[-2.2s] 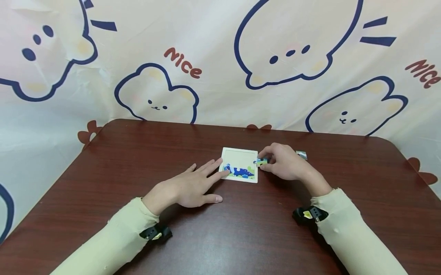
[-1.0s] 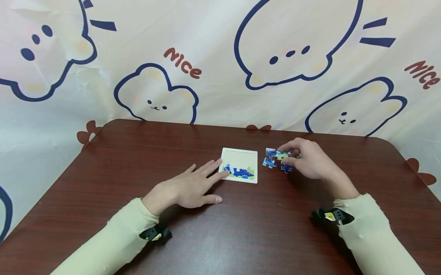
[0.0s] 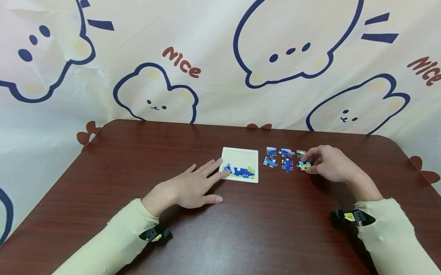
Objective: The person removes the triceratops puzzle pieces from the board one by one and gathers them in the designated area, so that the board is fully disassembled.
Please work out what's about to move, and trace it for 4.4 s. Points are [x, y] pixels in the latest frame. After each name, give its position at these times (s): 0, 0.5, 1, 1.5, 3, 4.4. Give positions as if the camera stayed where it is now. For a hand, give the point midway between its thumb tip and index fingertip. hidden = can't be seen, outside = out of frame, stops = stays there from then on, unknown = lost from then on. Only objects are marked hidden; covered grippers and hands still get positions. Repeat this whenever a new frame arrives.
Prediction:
right hand: [300, 166] [297, 160] [273, 156] [229, 166] [227, 169] [227, 165]

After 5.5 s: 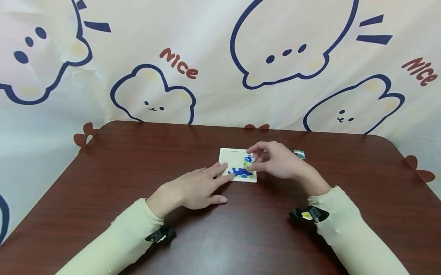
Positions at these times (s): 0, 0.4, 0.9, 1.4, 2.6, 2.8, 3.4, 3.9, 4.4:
green and blue corner puzzle piece: [249, 161] [265, 168] [269, 178] [270, 179] [270, 183] stops
right hand: [244, 161] [260, 169] [266, 179] [267, 179] [240, 166] [233, 169] [231, 174] stops

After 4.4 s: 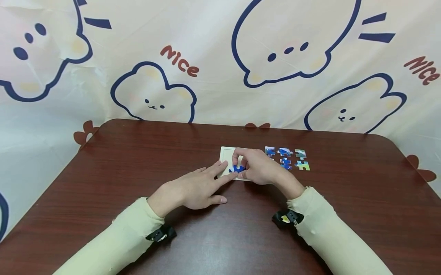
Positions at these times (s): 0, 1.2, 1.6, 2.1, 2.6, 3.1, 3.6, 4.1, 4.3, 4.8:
dark blue edge puzzle piece: [238, 170] [238, 166] [238, 164] [237, 164] [239, 164] [259, 161] [280, 166] [289, 176] stops
right hand: [232, 171] [232, 168] [232, 166] [232, 166] [233, 165] [252, 163] [273, 167] [282, 178] stops

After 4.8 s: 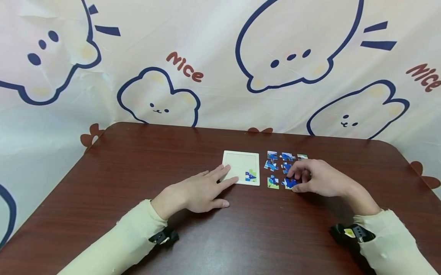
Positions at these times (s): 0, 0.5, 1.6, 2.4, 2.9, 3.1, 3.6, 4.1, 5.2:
blue and yellow-green corner puzzle piece: [251, 176] [251, 176] [251, 175] [251, 176] [251, 175] [252, 175] [253, 175] [261, 176] [306, 182]
right hand: [285, 183] [279, 177] [244, 176] [245, 177] [245, 177] [245, 177] [247, 177] [255, 177] [302, 178]

